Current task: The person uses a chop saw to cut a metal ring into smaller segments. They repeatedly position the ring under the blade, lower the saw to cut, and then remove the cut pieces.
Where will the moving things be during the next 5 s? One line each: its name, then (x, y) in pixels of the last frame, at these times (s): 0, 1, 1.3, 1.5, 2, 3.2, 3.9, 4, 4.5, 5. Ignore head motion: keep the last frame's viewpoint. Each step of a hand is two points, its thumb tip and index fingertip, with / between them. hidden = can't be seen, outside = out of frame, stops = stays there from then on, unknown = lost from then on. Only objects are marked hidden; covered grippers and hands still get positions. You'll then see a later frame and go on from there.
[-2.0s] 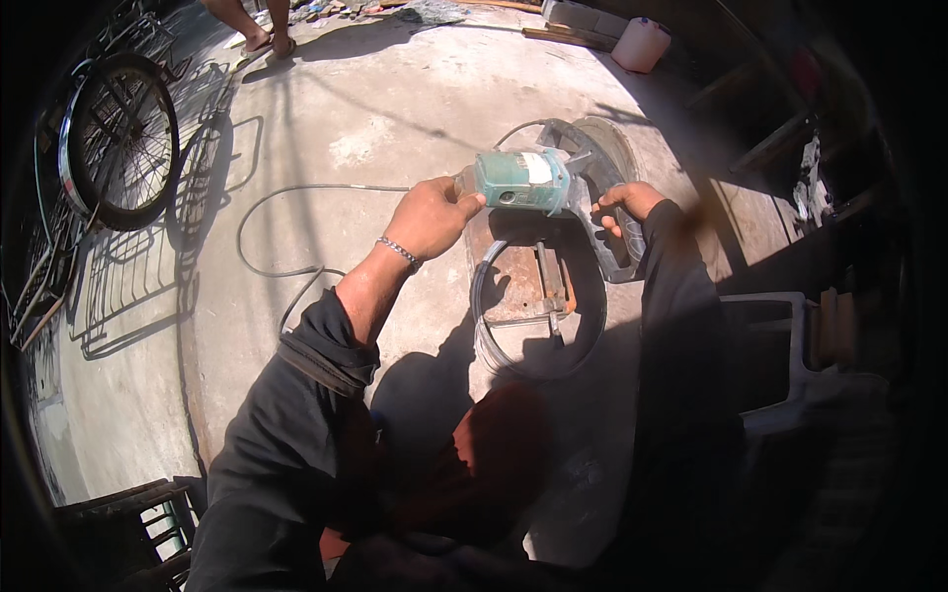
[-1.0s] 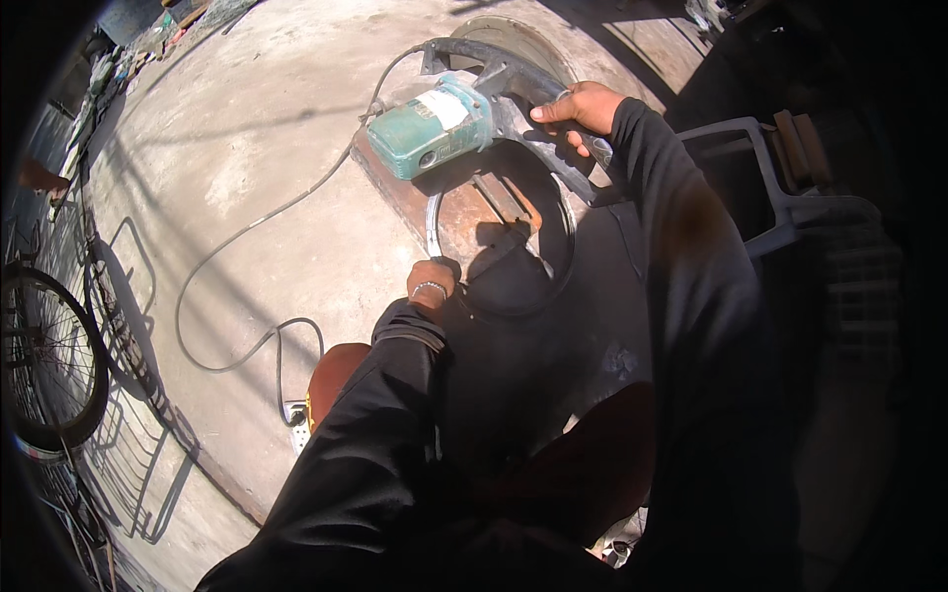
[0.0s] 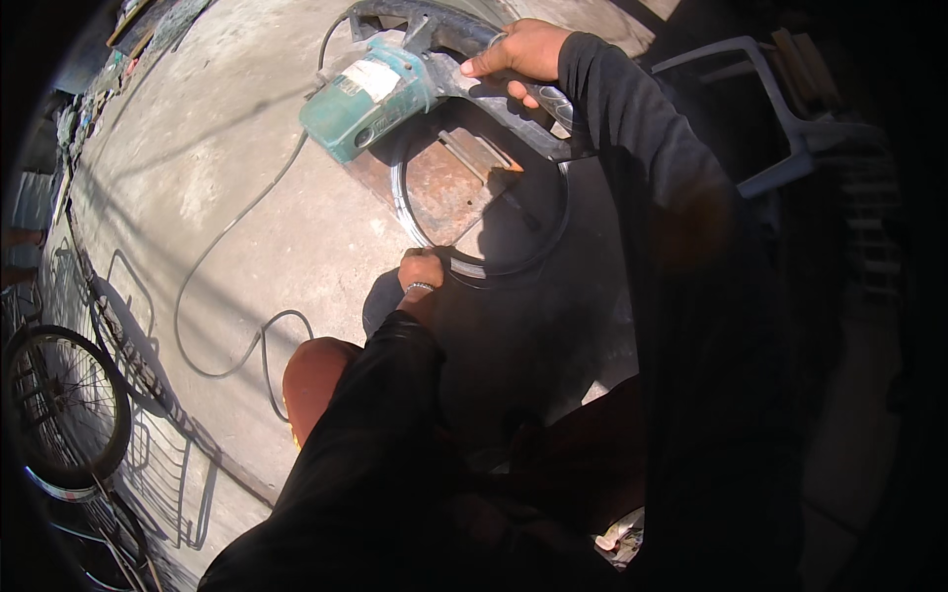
teal and grey chop saw: (422, 86) (431, 82) (431, 76) (431, 76) (423, 77) (424, 75) (422, 71) (410, 71) (416, 70) (417, 67)
left hand: (423, 250)/(422, 253) (427, 263)/(426, 264) (435, 262)/(433, 260) (432, 257)/(433, 256) (432, 259)/(433, 258) (437, 260)/(437, 258) (434, 258)/(429, 260) (432, 262)/(426, 263) (439, 263)/(439, 267) (442, 265)/(440, 265)
right hand: (460, 70)/(485, 81) (462, 74)/(485, 81) (471, 72)/(496, 84) (470, 75)/(496, 83) (474, 77)/(498, 72) (476, 78)/(502, 79) (480, 81)/(502, 77) (472, 79)/(497, 78) (482, 83)/(501, 77) (483, 82)/(504, 81)

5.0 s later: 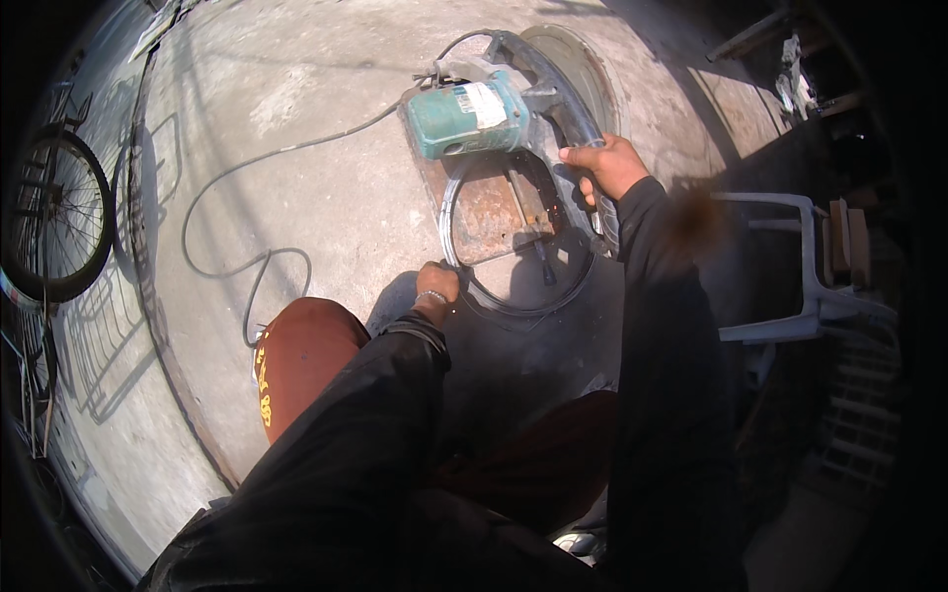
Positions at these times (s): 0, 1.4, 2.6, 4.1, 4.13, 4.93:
teal and grey chop saw: (518, 115) (518, 124) (520, 86) (522, 100) (523, 99) (550, 117)
left hand: (448, 279)/(446, 279) (452, 274)/(444, 270) (562, 384)/(569, 367) (541, 361)/(541, 351) (538, 356)/(537, 346) (462, 207)/(451, 211)
right hand: (562, 153)/(576, 159) (560, 174)/(567, 174) (558, 54)/(592, 64) (607, 65)/(617, 51) (607, 65)/(617, 51) (531, 283)/(516, 293)

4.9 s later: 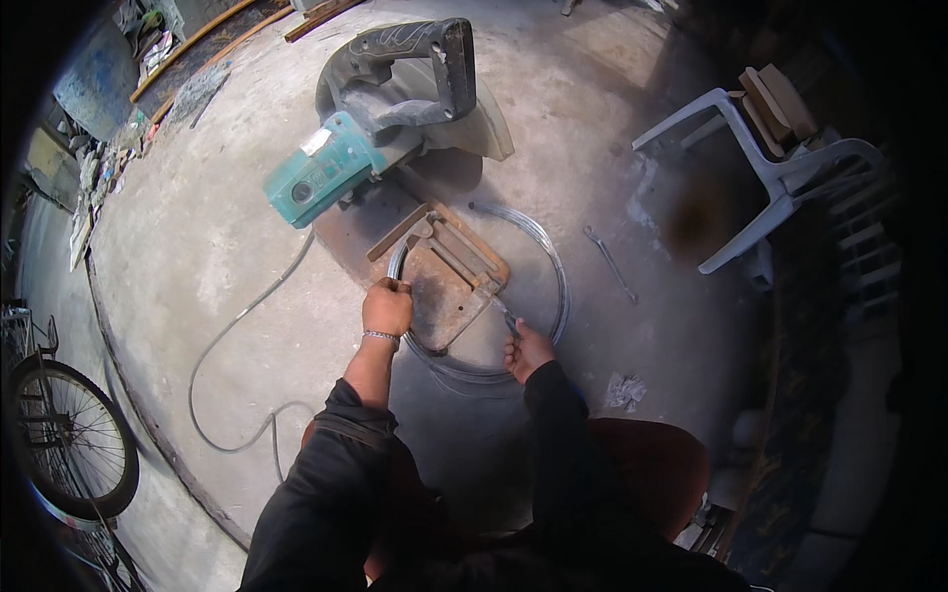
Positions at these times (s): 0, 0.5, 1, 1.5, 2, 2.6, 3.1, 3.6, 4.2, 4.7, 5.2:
ring of coiled metal wire: (478, 293) (469, 295) (473, 297) (470, 295) (471, 297) (471, 297) (466, 303) (457, 308) (463, 296) (464, 285) (468, 290)
left hand: (401, 284)/(395, 294) (414, 333)/(401, 349) (417, 338)/(411, 356) (421, 352)/(409, 360) (450, 374)/(443, 378) (445, 371)/(435, 372) (421, 368)/(412, 374) (409, 370)/(401, 372) (392, 328)/(385, 328) (385, 289)/(379, 284) (391, 281)/(385, 279)
right hand: (518, 316)/(509, 335) (505, 321)/(502, 328) (514, 311)/(513, 315) (499, 324)/(500, 325) (496, 334)/(499, 335) (539, 341)/(551, 347) (542, 336)/(558, 342) (540, 338)/(551, 344) (527, 356)/(538, 365) (508, 358)/(521, 373) (501, 367)/(513, 388)

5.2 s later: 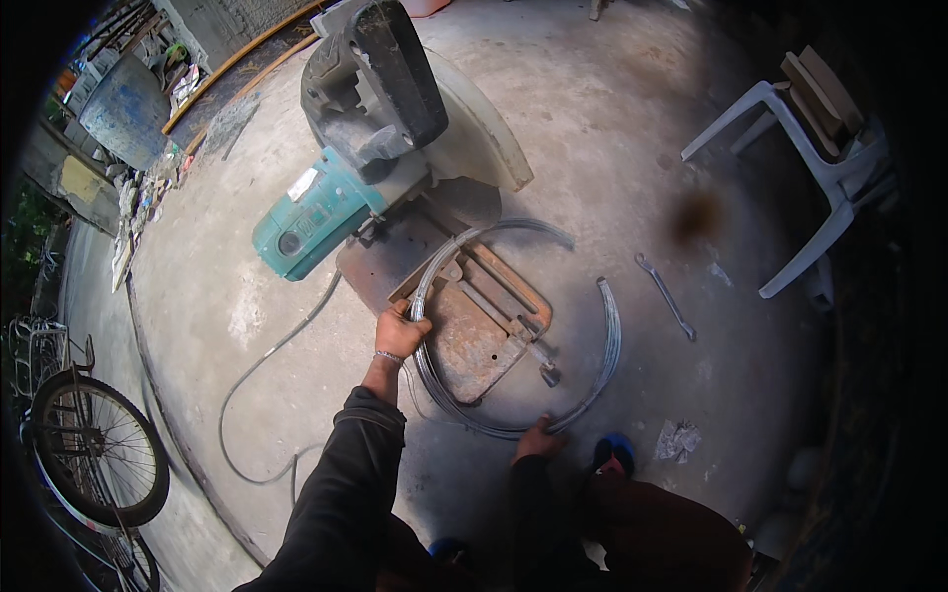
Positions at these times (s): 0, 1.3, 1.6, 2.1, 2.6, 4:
teal and grey chop saw: (378, 172) (378, 172) (378, 172) (378, 172) (387, 198) (446, 234)
ring of coiled metal wire: (515, 329) (512, 337) (516, 335) (515, 337) (509, 342) (516, 349)
left hand: (427, 321)/(420, 318) (424, 357)/(398, 359) (430, 361)/(396, 360) (439, 359)/(414, 360) (439, 361)/(421, 365) (445, 353)/(421, 359)
right hand: (547, 414)/(560, 435) (531, 422)/(537, 431) (563, 415)/(570, 428) outside (462, 143)/(482, 110) (481, 237)/(518, 226)

